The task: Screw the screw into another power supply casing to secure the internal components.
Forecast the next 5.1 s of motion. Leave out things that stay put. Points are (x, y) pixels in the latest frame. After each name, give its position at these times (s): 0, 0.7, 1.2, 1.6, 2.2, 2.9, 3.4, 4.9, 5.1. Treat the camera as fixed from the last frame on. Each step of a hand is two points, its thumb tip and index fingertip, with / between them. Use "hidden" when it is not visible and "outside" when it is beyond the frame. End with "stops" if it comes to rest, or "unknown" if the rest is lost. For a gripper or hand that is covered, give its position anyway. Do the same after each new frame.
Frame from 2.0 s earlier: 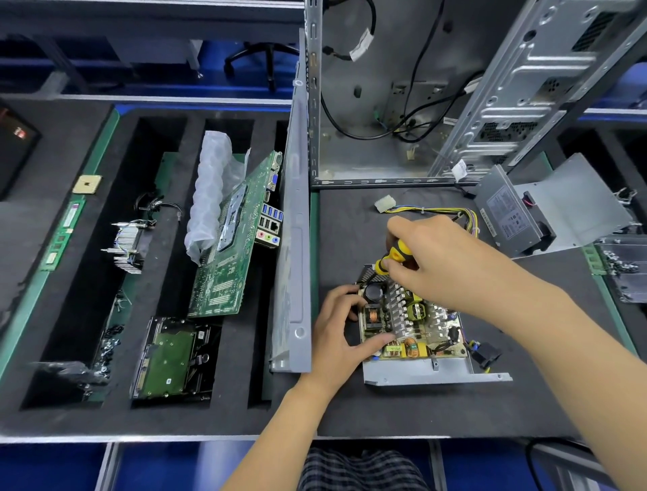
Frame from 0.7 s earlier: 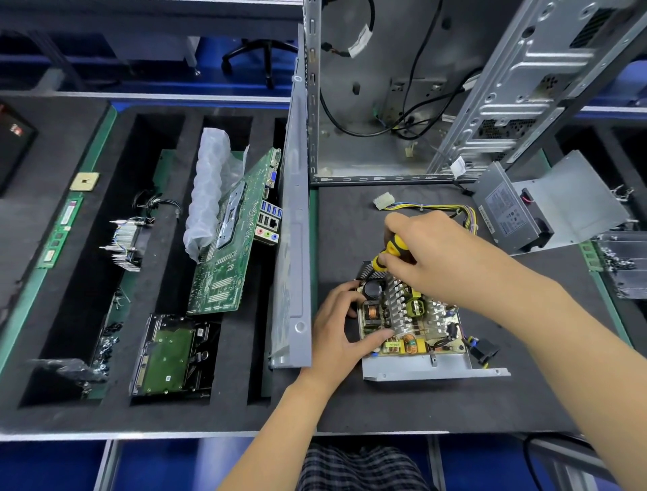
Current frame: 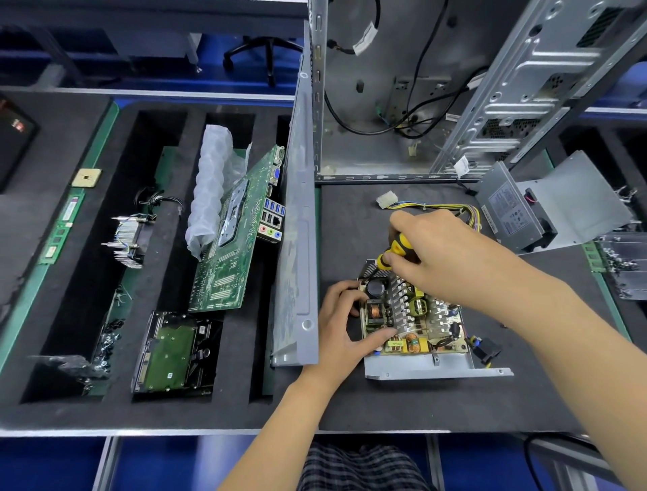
yellow and black screwdriver: (390, 256) (388, 256) (386, 256) (386, 256) (385, 255) (387, 259) (381, 264) hidden (379, 269)
left hand: (392, 330)/(369, 303) (392, 330)/(369, 302) (392, 330)/(370, 302) (393, 331)/(371, 303) (392, 330)/(371, 304) (393, 331)/(370, 303) (393, 329)/(372, 302) (388, 260)/(397, 240) (390, 275)/(391, 250)
right hand: (379, 252)/(404, 245) (376, 253)/(394, 243) (375, 251)/(394, 244) (373, 253)/(392, 244) (372, 254)/(393, 244) (376, 255)/(393, 244) (368, 245)/(401, 242) (401, 252)/(375, 236) (388, 244)/(390, 245)

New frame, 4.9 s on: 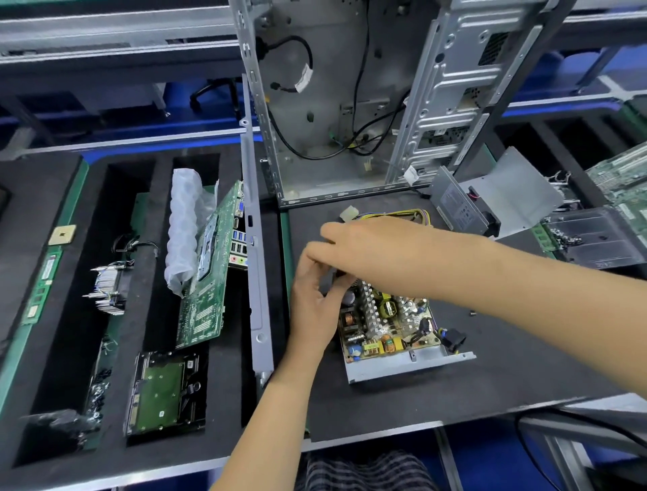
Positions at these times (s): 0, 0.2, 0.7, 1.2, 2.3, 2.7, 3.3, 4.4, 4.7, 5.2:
yellow and black screwdriver: hidden (341, 280) (341, 257) (342, 270) (377, 244) (582, 248) (586, 266) (416, 260) (430, 248) (433, 255)
small screw: hidden hidden hidden hidden hidden hidden hidden (339, 287) (349, 273) (362, 284)
left hand: (348, 270)/(350, 251) (354, 283)/(348, 260) (352, 272)/(347, 264) (351, 268)/(359, 251) (379, 253)/(382, 257) (486, 281)/(484, 275) (491, 280)/(492, 282) (331, 284)/(336, 282) (342, 279)/(345, 274) (355, 287)/(355, 282)
right hand: (356, 261)/(330, 250) (344, 256)/(346, 256) (322, 260)/(345, 245) (356, 254)/(332, 248) (363, 255)/(379, 225) (593, 218)/(616, 212) (602, 243)/(608, 248) (431, 242)/(422, 252) (450, 228)/(442, 240) (448, 234)/(440, 246)

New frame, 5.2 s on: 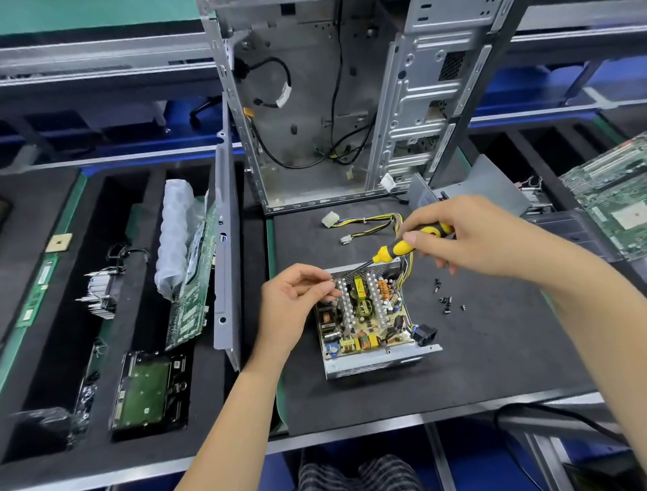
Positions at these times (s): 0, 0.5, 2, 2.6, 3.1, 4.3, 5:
yellow and black screwdriver: (392, 251) (391, 251) (332, 327) (326, 333) (325, 340) (340, 323) (334, 305)
small screw: (335, 281) (337, 288) (324, 353) hidden hidden hidden (304, 330)
left hand: (329, 285)/(328, 279) (333, 292)/(336, 289) (319, 350)/(319, 352) (319, 355)/(320, 355) (324, 362)/(323, 358) (313, 345)/(310, 347) (299, 333)/(303, 327)
right hand: (404, 231)/(399, 243) (388, 237)/(393, 240) (319, 324)/(316, 301) (328, 322)/(315, 308) (333, 331)/(315, 316) (329, 326)/(333, 306) (326, 310)/(333, 296)

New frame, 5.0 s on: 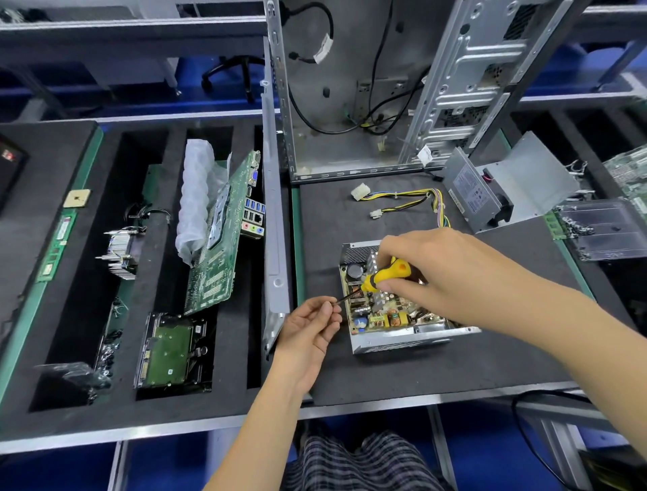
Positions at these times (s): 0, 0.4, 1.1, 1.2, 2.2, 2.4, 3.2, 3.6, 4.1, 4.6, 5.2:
yellow and black screwdriver: (381, 277) (381, 271) (378, 294) (376, 297) (358, 313) (355, 315) (350, 313) (345, 321) (363, 305) (370, 307) (367, 313)
left hand: (329, 306)/(335, 300) (330, 300)/(339, 294) (339, 326)/(345, 317) (340, 330)/(348, 322) (348, 333)/(351, 332) (347, 332)/(352, 333) (353, 329)/(352, 334) (348, 331)/(347, 346) (376, 313)/(379, 298) (374, 309)/(382, 294) (379, 326)/(378, 300)
right hand: (372, 282)/(380, 268) (370, 272)/(393, 267) (364, 298)/(371, 280) (360, 303)/(370, 282) (347, 311)/(360, 300) (356, 308)/(355, 301) (379, 292)/(344, 282) (378, 306)/(339, 291) (349, 301)/(345, 271) (388, 284)/(362, 274) (354, 283)/(363, 285)

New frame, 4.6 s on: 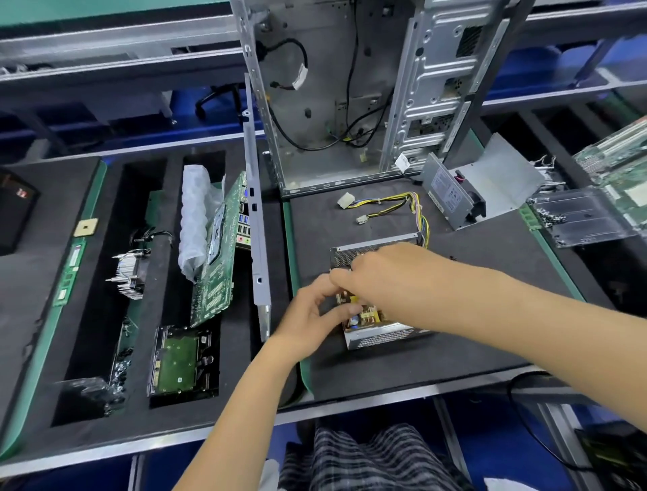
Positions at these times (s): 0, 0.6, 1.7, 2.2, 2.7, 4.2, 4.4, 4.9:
yellow and black screwdriver: (355, 301) (352, 306) (350, 288) (354, 295) (347, 309) hidden hidden (451, 186)
left hand: (359, 304)/(364, 289) (365, 318)/(362, 295) (361, 314)/(356, 295) (339, 327)/(342, 312) (342, 328)/(340, 323) (351, 313)/(350, 302) (356, 302)/(356, 279) (462, 199)/(462, 187)
right hand: (368, 279)/(345, 272) (337, 280)/(345, 282) (328, 292)/(345, 269) (339, 286)/(349, 270) (361, 296)/(347, 282) (333, 284)/(339, 292) (328, 291)/(347, 274) (470, 232)/(464, 224)

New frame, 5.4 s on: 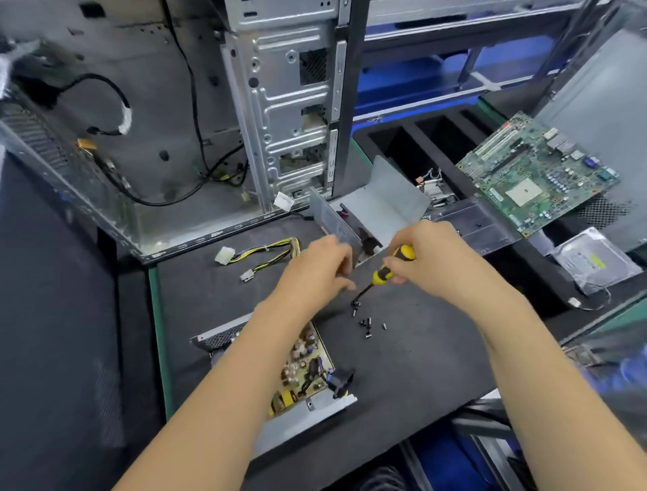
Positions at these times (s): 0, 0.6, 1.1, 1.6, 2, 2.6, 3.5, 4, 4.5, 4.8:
yellow and black screwdriver: (387, 271) (414, 279) (409, 271) (415, 256) (413, 242) (375, 245) (378, 241) (374, 247) (409, 251) (421, 251)
small screw: hidden hidden hidden (357, 262) hidden hidden (308, 244) (314, 253) (337, 248) (349, 242)
left hand: (357, 288)/(349, 270) (360, 299)/(361, 290) (345, 300)/(350, 289) (361, 279)/(357, 270) (318, 228)/(334, 242) (284, 257)/(298, 244) (305, 247)/(308, 241) (311, 258)/(313, 245) (328, 292)/(317, 297) (314, 296)/(330, 285)
right hand: (389, 258)/(387, 263) (404, 279)/(423, 284) (407, 270)/(419, 281) (413, 256)/(421, 264) (413, 238)/(411, 244) (383, 239)/(371, 245) (381, 243)/(377, 245) (377, 245)/(375, 251) (420, 251)/(405, 249) (433, 247)/(420, 247)

